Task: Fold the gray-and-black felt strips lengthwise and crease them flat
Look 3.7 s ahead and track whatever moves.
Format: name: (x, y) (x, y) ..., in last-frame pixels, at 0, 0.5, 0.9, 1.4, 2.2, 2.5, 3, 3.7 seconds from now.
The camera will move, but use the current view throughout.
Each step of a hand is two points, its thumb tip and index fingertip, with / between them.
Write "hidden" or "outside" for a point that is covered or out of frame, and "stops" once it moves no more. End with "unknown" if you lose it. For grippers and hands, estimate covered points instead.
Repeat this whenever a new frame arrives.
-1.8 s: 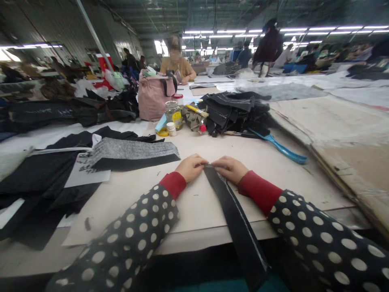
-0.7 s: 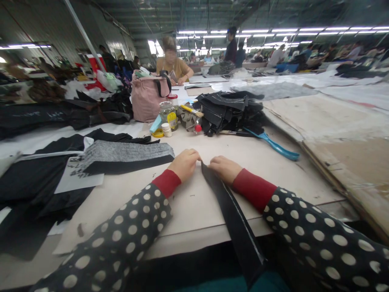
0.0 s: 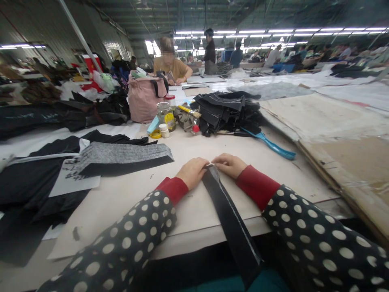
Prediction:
black folded felt strip: (232, 221) (231, 222) (250, 207) (239, 174) (237, 174) (231, 175) (226, 178) (231, 172)
left hand: (206, 170)/(209, 166) (208, 171)/(211, 171) (208, 171)/(208, 171) (206, 170)/(210, 170) (205, 176)/(210, 176) (204, 181)/(210, 183) (214, 174)/(211, 179) (215, 167)/(215, 173)
right hand: (217, 165)/(212, 164) (217, 169)/(214, 172) (221, 181)/(222, 176) (226, 175)/(214, 172) (224, 176)/(215, 175) (221, 178)/(218, 180) (220, 179)/(220, 173) (218, 166)/(221, 167)

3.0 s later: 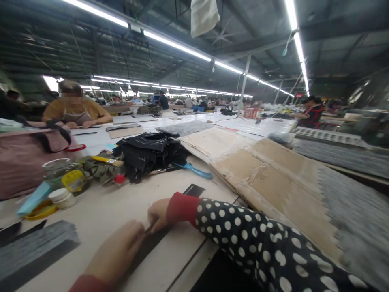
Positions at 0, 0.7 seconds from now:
black folded felt strip: (159, 229) (161, 220)
left hand: (144, 233)/(143, 240) (139, 226)/(142, 232)
right hand: (152, 236)/(153, 226) (146, 220)/(153, 218)

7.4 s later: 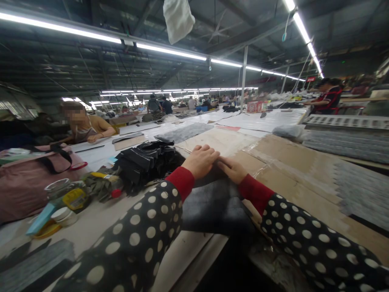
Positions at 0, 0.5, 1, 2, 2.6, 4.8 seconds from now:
wide fanned stack of gray felt strips: (215, 203) (212, 204) (210, 204) (223, 195) stops
gray-and-black felt strip: hidden hidden (211, 170) (203, 170) (201, 171) (58, 229)
left hand: (212, 165)/(219, 158) (210, 167)/(211, 167) (205, 173)/(206, 174) (178, 174)/(181, 175) (184, 173)/(186, 174) (30, 205)/(34, 205)
right hand: (219, 164)/(213, 158) (216, 164)/(214, 165) (215, 164)/(216, 169) (242, 156)/(236, 157) (256, 151)/(244, 156) (257, 209)/(253, 201)

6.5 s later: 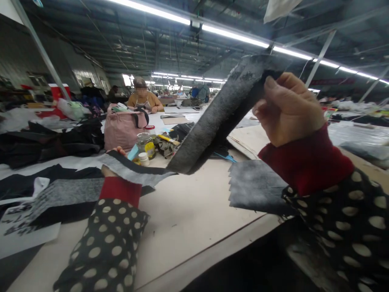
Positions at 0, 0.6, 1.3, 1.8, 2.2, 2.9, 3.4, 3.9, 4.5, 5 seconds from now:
gray-and-black felt strip: hidden (108, 166) (120, 145) (184, 160) (191, 166) (164, 231) stops
gray-and-black felt strip: (225, 109) (258, 124) (249, 137) (257, 162) stops
narrow stack of gray-and-black felt strips: (70, 197) (70, 197) (70, 197) (70, 197) (70, 197) (99, 195) (127, 194) (117, 198) (132, 193) (132, 193)
gray-and-black felt strip: hidden hidden hidden hidden hidden hidden hidden (133, 192) (129, 189) (131, 218)
right hand: (264, 81)/(268, 87) (285, 115)/(292, 113) (279, 133)/(282, 131) (199, 157)/(197, 159) (204, 160)/(204, 160) (195, 224)/(191, 224) (175, 200)/(170, 199) (170, 194)/(172, 195) (152, 203)/(155, 198) (153, 202)/(155, 195)

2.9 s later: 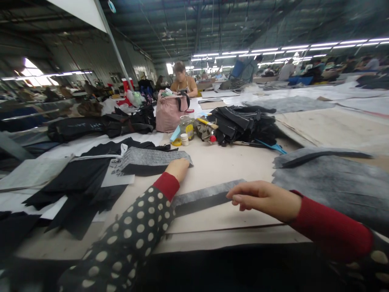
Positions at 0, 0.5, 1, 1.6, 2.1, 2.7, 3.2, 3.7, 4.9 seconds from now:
narrow stack of gray-and-black felt strips: (155, 161) (173, 164) (166, 166) (176, 165) stops
gray-and-black felt strip: hidden hidden (177, 164) (174, 160) (176, 182) (184, 241) (212, 225) (212, 226) (215, 195)
left hand: (184, 167)/(187, 168) (197, 169)/(203, 166) (190, 161)/(193, 161) (169, 151)/(172, 150) unknown
right hand: (233, 199)/(227, 200) (211, 177)/(206, 176) (207, 171)/(208, 174) (191, 175)/(193, 173) (192, 175)/(193, 170) (211, 235)/(204, 256) (239, 213)/(239, 218) (234, 215)/(235, 219) (245, 189)/(253, 191)

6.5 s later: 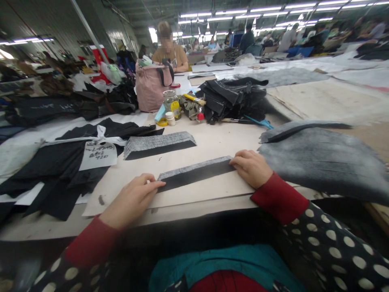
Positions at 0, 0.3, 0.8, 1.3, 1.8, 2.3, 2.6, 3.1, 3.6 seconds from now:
gray-and-black felt strip: (196, 171) (194, 172) (204, 169) (191, 171) (191, 171) (191, 172) (191, 172) (184, 172) (189, 173)
left hand: (156, 188)/(164, 183) (169, 174)/(171, 173) (173, 178)/(181, 173) (232, 170)/(238, 171) (233, 175)/(232, 172) (233, 175)/(230, 174) (226, 166)/(226, 170) (213, 169)/(211, 168) (216, 177)/(221, 176)
right hand: (235, 165)/(231, 162) (223, 173)/(217, 170) (236, 176)/(233, 166) (246, 167)/(240, 164) (253, 170)/(245, 168) (247, 177)/(236, 171) (242, 177)/(232, 171) (238, 167)/(232, 169) (237, 168)/(242, 175)

